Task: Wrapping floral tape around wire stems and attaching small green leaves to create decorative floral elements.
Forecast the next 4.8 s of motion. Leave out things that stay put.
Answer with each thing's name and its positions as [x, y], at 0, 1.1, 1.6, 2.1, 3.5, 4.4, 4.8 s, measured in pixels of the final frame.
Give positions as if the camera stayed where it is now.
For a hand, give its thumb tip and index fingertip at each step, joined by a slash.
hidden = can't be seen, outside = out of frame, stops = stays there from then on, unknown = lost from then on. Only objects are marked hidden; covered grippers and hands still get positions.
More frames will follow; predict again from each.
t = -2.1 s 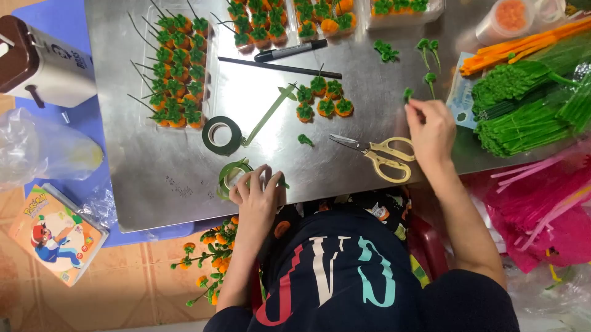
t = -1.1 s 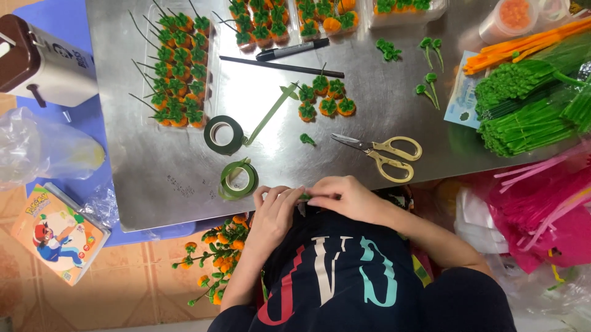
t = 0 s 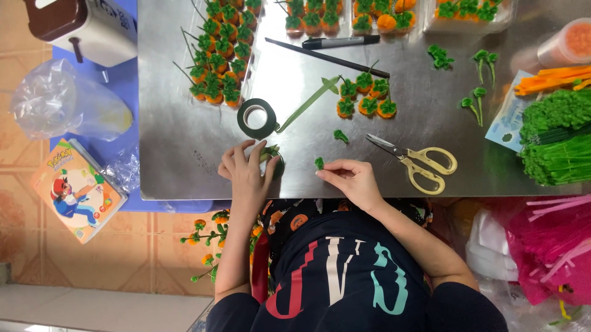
green bud on stem: [319, 164] [301, 153] [307, 155] [308, 153] [313, 156] [295, 169] [287, 172]
short light blue straw piece: hidden hidden hidden hidden outside [322, 129] [283, 167]
short pink straw piece: hidden hidden hidden hidden outside [353, 152] [332, 162]
left hand: [280, 158]/[268, 145] [303, 154]/[304, 154] [309, 158]/[306, 156] [310, 158]/[307, 154] [313, 161]/[310, 155] [299, 167]/[301, 170] [289, 172]/[295, 169]
right hand: [321, 173]/[322, 166] outside outside outside outside [340, 153]/[338, 147] [327, 161]/[322, 147]

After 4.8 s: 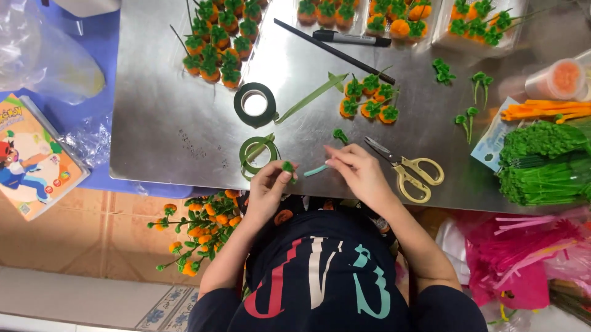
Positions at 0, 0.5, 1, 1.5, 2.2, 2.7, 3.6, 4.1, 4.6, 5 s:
green bud on stem: [288, 169] [303, 175] [308, 180] [300, 195] [294, 194] [313, 150] [286, 161] [288, 161] [289, 152] [291, 153]
short light blue straw piece: [315, 171] [340, 155] stops
short pink straw piece: [332, 164] [318, 186] [317, 190] [309, 197] hidden hidden hidden hidden hidden hidden
left hand: [290, 170]/[296, 167] [305, 176]/[306, 169] [311, 183]/[316, 179] [305, 198]/[306, 196] [288, 186]/[277, 173] [265, 148]/[265, 144] [287, 165]/[286, 167] [289, 165]/[291, 165] [289, 159]/[289, 156] [291, 155]/[292, 152]
right hand: [328, 163]/[325, 148] [318, 187]/[315, 174] [311, 193]/[314, 186] [311, 202]/[310, 203] [300, 200]/[298, 196] [317, 159]/[317, 153] [293, 169]/[289, 165] [296, 169]/[294, 163] [292, 161]/[291, 160] [295, 161]/[294, 154]

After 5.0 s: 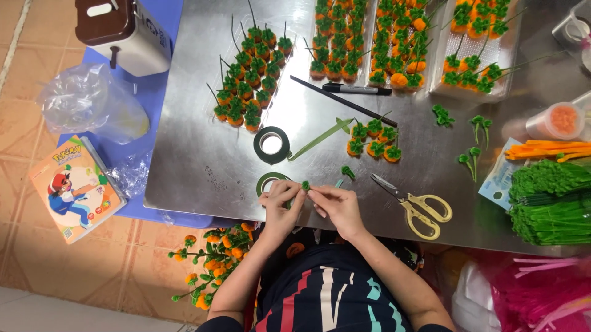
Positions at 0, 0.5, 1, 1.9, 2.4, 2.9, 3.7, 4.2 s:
green bud on stem: [306, 186] [302, 183] [307, 185] [304, 184] [309, 193] [310, 187] [320, 190] [318, 191]
left hand: [306, 188]/[307, 186] [304, 187]/[304, 182] [307, 187]/[310, 182] [305, 184]/[308, 183] [306, 197]/[311, 196] [307, 195]/[309, 195] [315, 201]/[315, 199] [320, 204]/[319, 201]
right hand: [309, 193]/[308, 187] [306, 192]/[306, 193] [313, 189]/[310, 184] [308, 193]/[309, 193] [310, 200]/[306, 182] [312, 192]/[306, 182] [313, 196]/[315, 200] [313, 195]/[326, 198]

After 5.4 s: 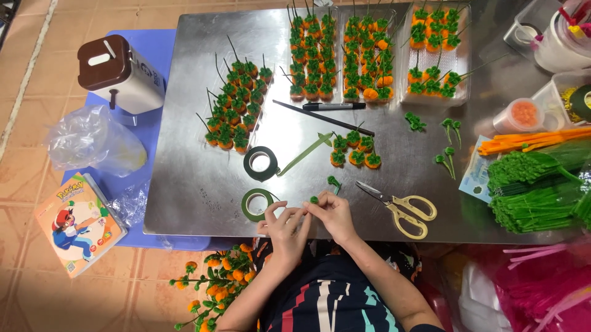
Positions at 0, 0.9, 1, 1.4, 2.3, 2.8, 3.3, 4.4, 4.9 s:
green bud on stem: [314, 201] [309, 200] [310, 198] [310, 203] [307, 201] [309, 195] [314, 201] [308, 200] [296, 199]
right hand: [305, 206]/[311, 211] [306, 204]/[305, 202] [304, 204]/[307, 203] [298, 206]/[306, 197] [299, 207]/[306, 202] [303, 204]/[303, 200] [305, 203]/[314, 211] [305, 203]/[315, 211] [298, 213]/[293, 203]

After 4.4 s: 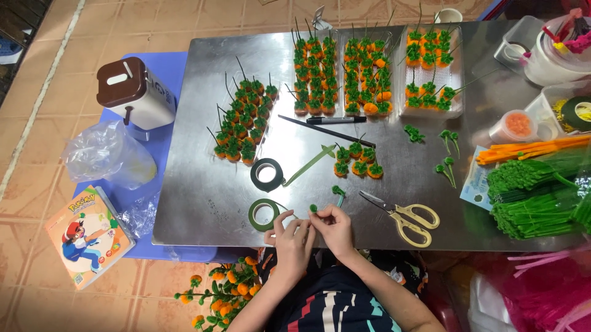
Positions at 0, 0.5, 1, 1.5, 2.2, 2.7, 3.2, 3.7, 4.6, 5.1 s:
green bud on stem: [313, 209] [301, 209] [315, 206] [317, 205] [320, 209] [308, 194] [329, 208] [335, 211] [340, 212] [342, 211]
gold-handled scissors: [400, 218] [400, 218] [400, 218] [400, 218] [400, 218] [400, 211] [404, 215] [384, 277] [347, 272] [348, 266]
left hand: [310, 223]/[309, 222] [306, 225]/[306, 225] [309, 225]/[309, 221] [309, 224]/[310, 223] [313, 230]/[314, 228] [309, 219]/[309, 218] [312, 225]/[314, 223] [308, 224]/[302, 204] [322, 229]/[311, 207] [320, 227]/[315, 213]
right hand: [310, 213]/[320, 221] [303, 222]/[298, 213] [309, 214]/[312, 220] [309, 217]/[311, 211] [310, 219]/[324, 222] [406, 218]/[409, 204] [414, 238]/[423, 214] [396, 310]/[389, 286] [340, 278]/[352, 293] [341, 277]/[356, 291]

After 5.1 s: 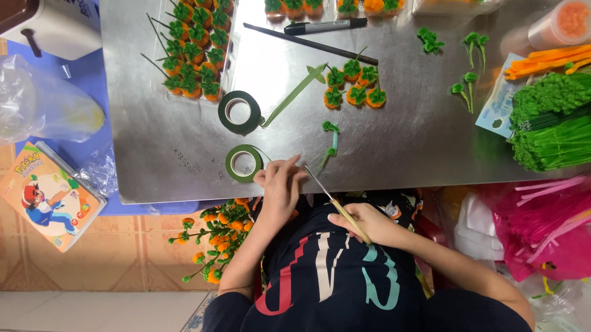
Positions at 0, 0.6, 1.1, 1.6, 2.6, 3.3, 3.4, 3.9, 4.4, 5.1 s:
green bud on stem: [331, 153] [331, 153] [330, 153] [316, 150] [349, 188] [442, 98] stops
gold-handled scissors: [338, 207] [413, 184] [401, 160] [389, 158] [389, 156] [389, 156] [389, 156] [401, 152] stops
green bud with short stem: [330, 127] [330, 127] [330, 127] [330, 127] [330, 127] [330, 127] [330, 127] [330, 127] [327, 129] [348, 140]
left hand: [305, 171]/[299, 157] [309, 168]/[307, 161] [324, 161]/[317, 161] [307, 159]/[304, 162] [341, 193]/[341, 186] [331, 181]/[333, 173] [328, 178]/[329, 171] [297, 164]/[299, 160] [311, 158]/[309, 153] [328, 152]/[330, 152]
right hand: [330, 219]/[346, 230] [405, 205]/[419, 178] [398, 172]/[422, 161] [396, 162]/[410, 156] [346, 192]/[340, 177] [452, 102]/[466, 85] [449, 105]/[463, 89] [381, 150]/[384, 141] [331, 133]/[329, 125] [345, 145]/[347, 139]

